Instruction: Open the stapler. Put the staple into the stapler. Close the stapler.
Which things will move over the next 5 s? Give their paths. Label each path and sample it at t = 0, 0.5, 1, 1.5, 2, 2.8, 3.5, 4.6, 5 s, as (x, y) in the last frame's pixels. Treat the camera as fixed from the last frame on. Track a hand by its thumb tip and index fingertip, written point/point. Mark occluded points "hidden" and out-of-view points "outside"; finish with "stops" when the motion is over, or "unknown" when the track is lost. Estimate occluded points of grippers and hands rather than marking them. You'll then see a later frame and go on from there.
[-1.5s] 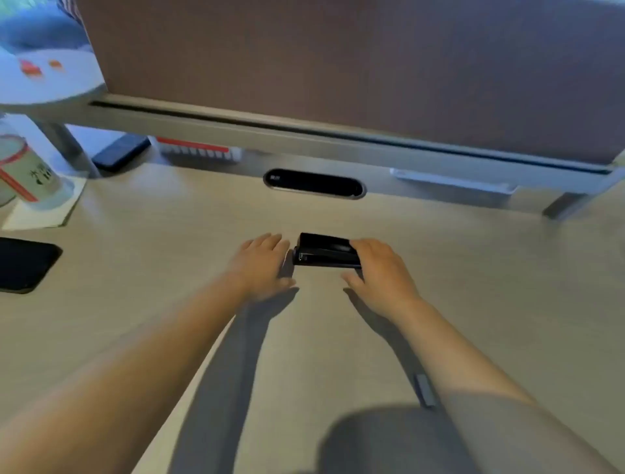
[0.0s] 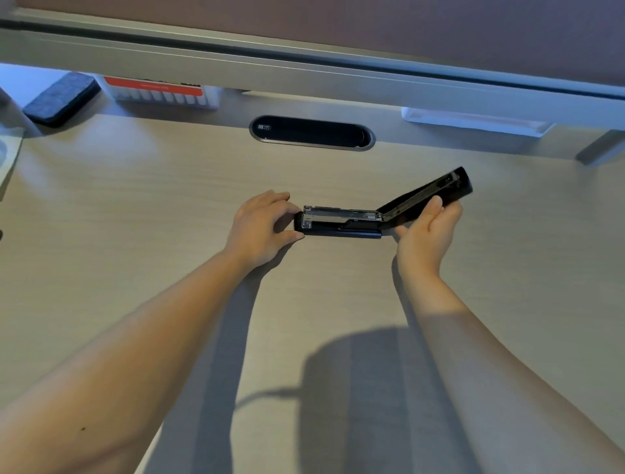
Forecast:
black stapler: (352, 222) (355, 226) (366, 280) (367, 326) (345, 428) (335, 450) (330, 449) (330, 451) (336, 446)
silver strip of staples: (457, 372) (457, 372) (460, 378) (430, 396) outside outside outside outside outside
left hand: (300, 231)/(297, 208) (315, 236)/(305, 214) (327, 295)/(312, 266) (326, 342)/(308, 305) (302, 435)/(301, 398) (300, 456)/(303, 410) (301, 456)/(302, 410) (281, 432)/(274, 397) (295, 422)/(291, 383)
right hand: (437, 195)/(425, 193) (426, 222)/(418, 229) (422, 371)/(453, 331) (438, 380)/(435, 370) (345, 439)/(340, 408) (333, 462)/(325, 435) outside/(311, 443) (434, 461)/(507, 454) (332, 442)/(332, 408)

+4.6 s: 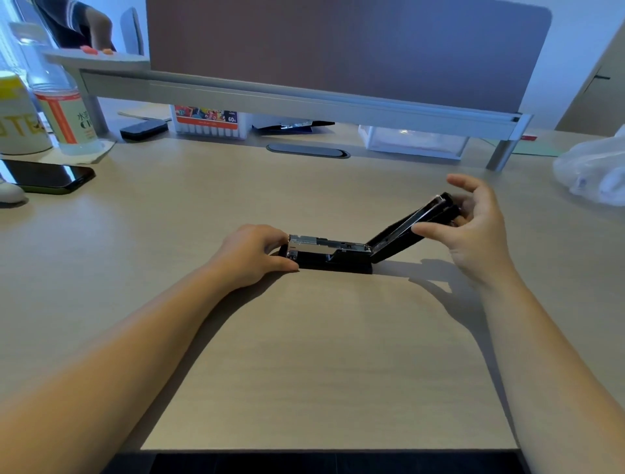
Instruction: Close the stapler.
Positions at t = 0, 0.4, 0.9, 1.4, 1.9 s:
left hand: (301, 261)/(294, 248) (311, 259)/(305, 245) (316, 244)/(314, 232) (315, 226)/(310, 235) (313, 260)/(304, 242)
right hand: (408, 227)/(439, 178) (339, 214)/(338, 182) (343, 252)/(347, 222) (352, 259)/(356, 234) (364, 264)/(369, 230)

